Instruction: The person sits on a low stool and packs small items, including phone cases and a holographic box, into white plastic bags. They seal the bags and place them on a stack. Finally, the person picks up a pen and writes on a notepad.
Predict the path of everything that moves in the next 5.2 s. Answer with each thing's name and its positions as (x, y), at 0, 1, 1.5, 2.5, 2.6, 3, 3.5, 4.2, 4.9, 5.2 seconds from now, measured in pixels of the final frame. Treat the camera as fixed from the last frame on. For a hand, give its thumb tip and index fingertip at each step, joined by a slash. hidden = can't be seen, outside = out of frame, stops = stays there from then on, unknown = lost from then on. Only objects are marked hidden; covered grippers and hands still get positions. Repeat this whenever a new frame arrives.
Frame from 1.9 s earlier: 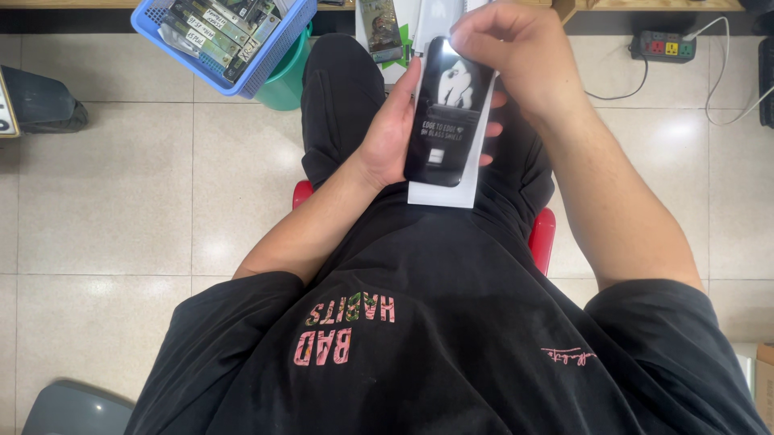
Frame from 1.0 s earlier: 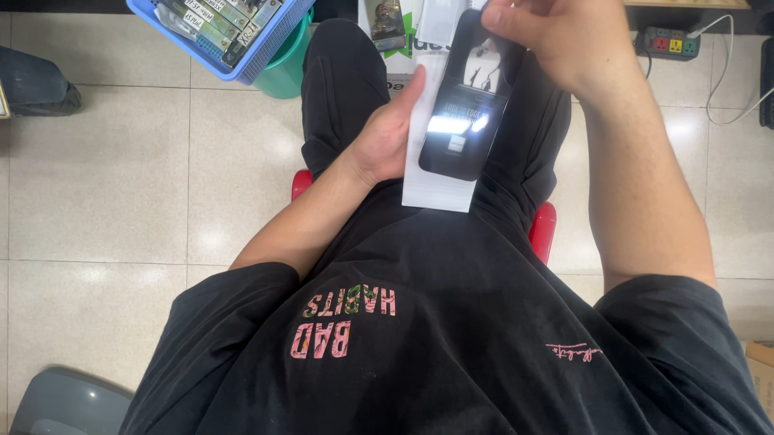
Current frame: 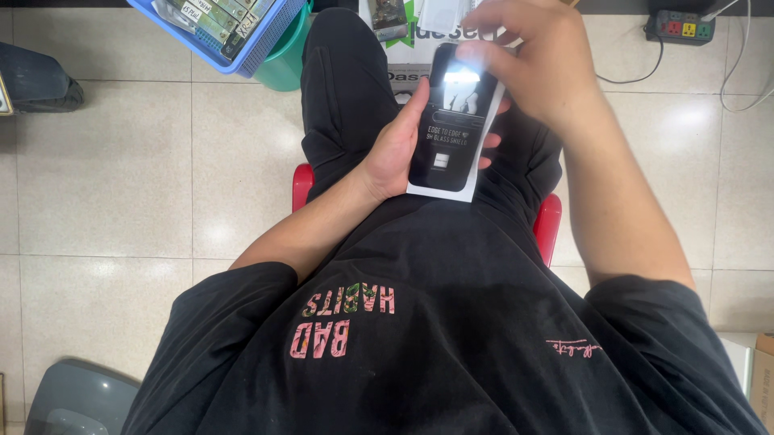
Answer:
black glass screen protector: (453, 117) (446, 120) (445, 102) (390, 49) (401, 52) (447, 91) (428, 70) (446, 83) (452, 78) (438, 72)
white translucent sleeve: (451, 135) (439, 187) (436, 180) (412, 130) (422, 138) (423, 178) (421, 163) (425, 171) (435, 162) (431, 161)
left hand: (427, 85)/(496, 101) (424, 91)/(479, 107) (425, 89)/(475, 119) (342, 52)/(424, 40) (357, 53)/(439, 53) (408, 71)/(481, 115) (386, 61)/(456, 86) (411, 65)/(467, 88) (418, 69)/(454, 66) (408, 75)/(449, 60)
right hand: (467, 51)/(467, 40) (434, 176)/(426, 76) (436, 157)/(437, 43) (433, 178)/(431, 99) (461, 166)/(469, 75) (483, 136)/(482, 21) (439, 223)/(416, 136) (448, 167)/(420, 76) (435, 133)/(440, 23) (428, 112)/(441, 8)

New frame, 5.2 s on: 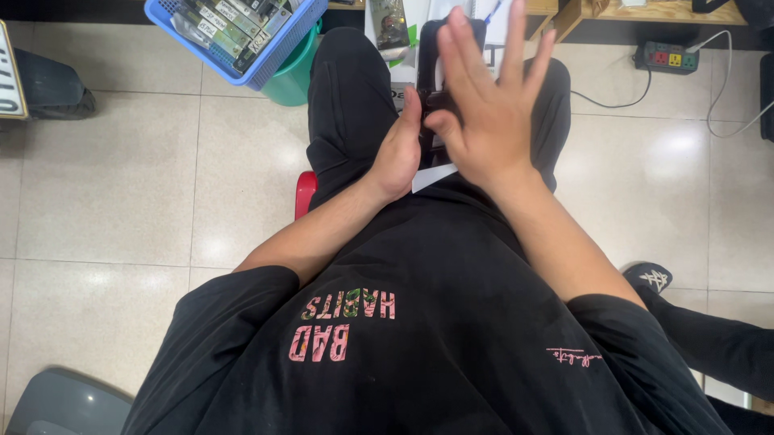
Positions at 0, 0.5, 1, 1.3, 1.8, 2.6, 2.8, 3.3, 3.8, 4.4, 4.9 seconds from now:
black glass screen protector: (440, 94) (433, 86) (416, 80) (422, 67) (465, 64) (422, 97) (430, 113) (425, 126) (431, 109) (420, 107) (431, 117)
white translucent sleeve: (432, 178) (431, 170) (408, 166) (418, 118) (422, 89) (427, 169) (423, 185) (413, 191) (424, 184) (420, 170) (427, 186)
left hand: (412, 95)/(451, 83) (398, 81)/(455, 89) (378, 72)/(445, 84) (393, 61)/(444, 62) (390, 63)/(439, 49) (386, 66)/(456, 78) (403, 78)/(465, 108) (403, 87)/(437, 107) (405, 72)/(460, 92) (390, 71)/(448, 97) (397, 71)/(436, 72)
right hand: (431, 130)/(444, 36) (459, 124)/(495, 29) (420, 224)/(396, 146) (411, 169)/(436, 99) (504, 96)/(488, 97) (452, 136)/(462, 143) (473, 120)/(479, 85) (442, 187)/(426, 129) (469, 188)/(436, 126) (432, 222)/(402, 183) (420, 149)/(414, 63)

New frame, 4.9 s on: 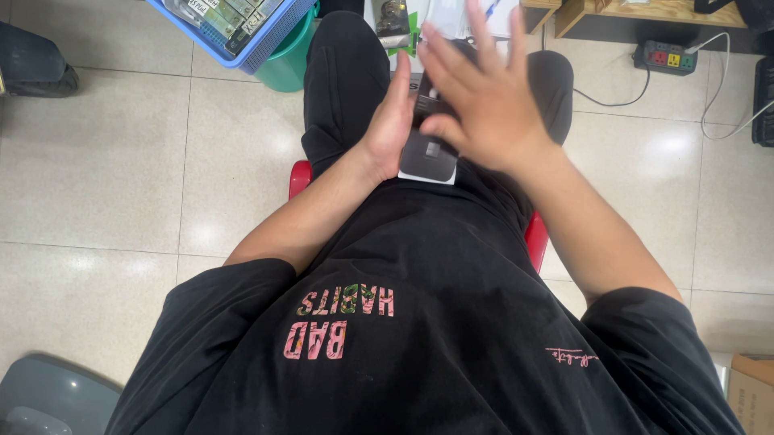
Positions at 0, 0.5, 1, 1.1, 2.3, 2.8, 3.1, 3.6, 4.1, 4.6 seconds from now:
black glass screen protector: (435, 109) (386, 66) (442, 134) (444, 134) (597, 53) (624, 40) (598, 40) (575, 37) (567, 49) (567, 56)
white translucent sleeve: (427, 179) (395, 126) (437, 103) (422, 109) (410, 113) (428, 115) (434, 118) (433, 120) (425, 116) (432, 115)
left hand: (402, 58)/(440, 61) (361, 31)/(412, 42) (460, 146)/(464, 104) (456, 149)/(457, 104) (418, 84)/(424, 93) (433, 97)/(434, 99) (438, 103)/(442, 96) (443, 102)/(447, 94) (437, 94)/(440, 85) (441, 87)/(423, 117)
right hand: (424, 141)/(420, 52) (434, 156)/(423, 118) (463, 108)/(462, 108) (454, 121)/(456, 117) (658, 65)/(662, 72) (708, 42)/(712, 27) (687, 30)/(704, 6) (657, 20)/(667, 9) (632, 33)/(641, 26) (633, 36)/(621, 23)

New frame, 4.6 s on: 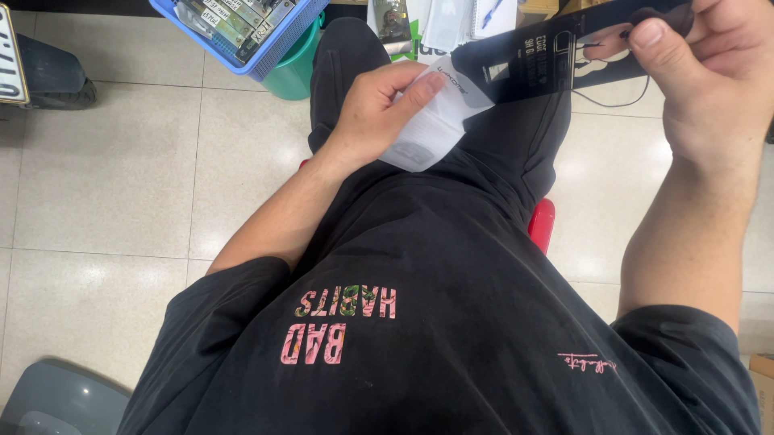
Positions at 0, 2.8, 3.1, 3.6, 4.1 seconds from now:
black glass screen protector: (571, 51) (499, 75) (480, 87) (468, 95) (459, 94)
white translucent sleeve: (433, 115) (458, 113) (447, 120) (438, 125) (434, 123)
left hand: (440, 85)/(424, 117) (478, 99)/(477, 99) (476, 105)/(472, 102) (470, 107)/(452, 106) (467, 92)/(449, 91)
right hand: (640, 27)/(627, 14) (529, 58)/(560, 37) (523, 64)/(512, 63) (488, 101)/(491, 63) (474, 113)/(496, 107)

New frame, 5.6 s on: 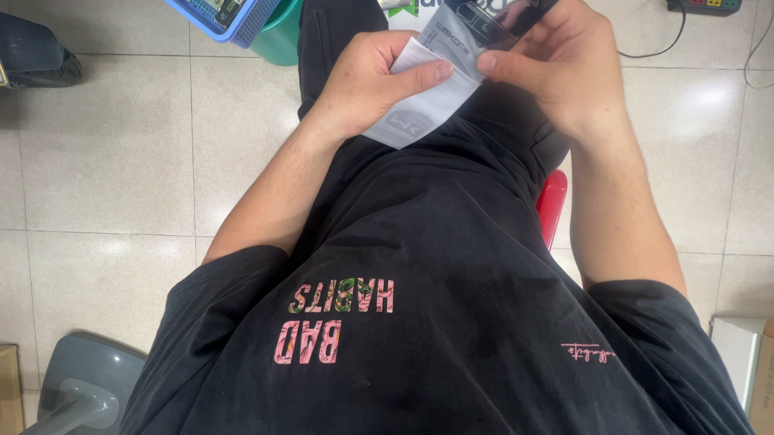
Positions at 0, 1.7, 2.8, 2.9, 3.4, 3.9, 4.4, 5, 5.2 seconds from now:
black glass screen protector: (472, 39) (481, 2) (475, 15) (478, 14) hidden hidden hidden hidden hidden
white translucent sleeve: (426, 91) (461, 61) (458, 63) (463, 62) outside outside outside stops
left hand: (453, 73)/(453, 76) (463, 56)/(458, 15) (465, 48)/(461, 11) (469, 45)/(465, 9) outside outside outside outside outside
right hand: (479, 68)/(507, 39) outside unknown

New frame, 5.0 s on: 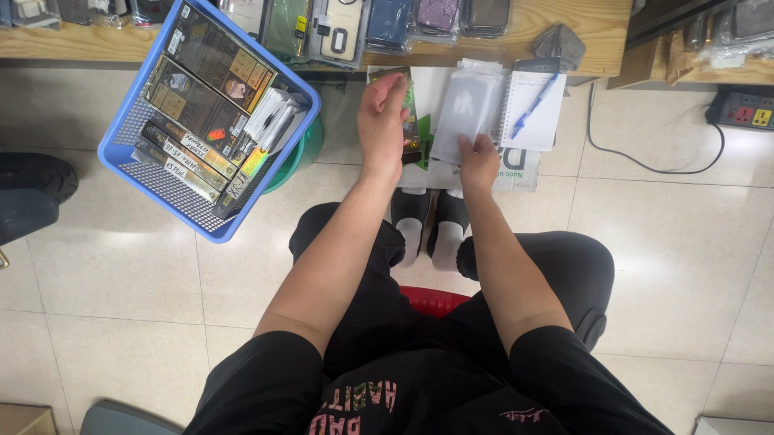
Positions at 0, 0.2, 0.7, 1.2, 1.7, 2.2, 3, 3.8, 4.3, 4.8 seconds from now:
stack of white sleeved screen protectors: (474, 97) (474, 97) (474, 97) (471, 102) (464, 106) (463, 119) (466, 227) (424, 317) (427, 338) (427, 320)
left hand: (402, 85)/(403, 83) (407, 89)/(407, 85) (432, 97)/(432, 93) (438, 100)/(437, 98) (440, 101)/(441, 101) (476, 116)/(462, 109) (467, 223)/(459, 197) (440, 368)/(438, 315) (432, 430)/(435, 387) (428, 407)/(430, 346)
right hand: (466, 138)/(471, 157) (470, 138)/(479, 158) (451, 146)/(491, 142) (440, 147)/(490, 136) (445, 146)/(463, 142) (453, 156)/(470, 148) (463, 287)/(489, 274) outside/(438, 401) outside/(441, 424) outside/(438, 420)

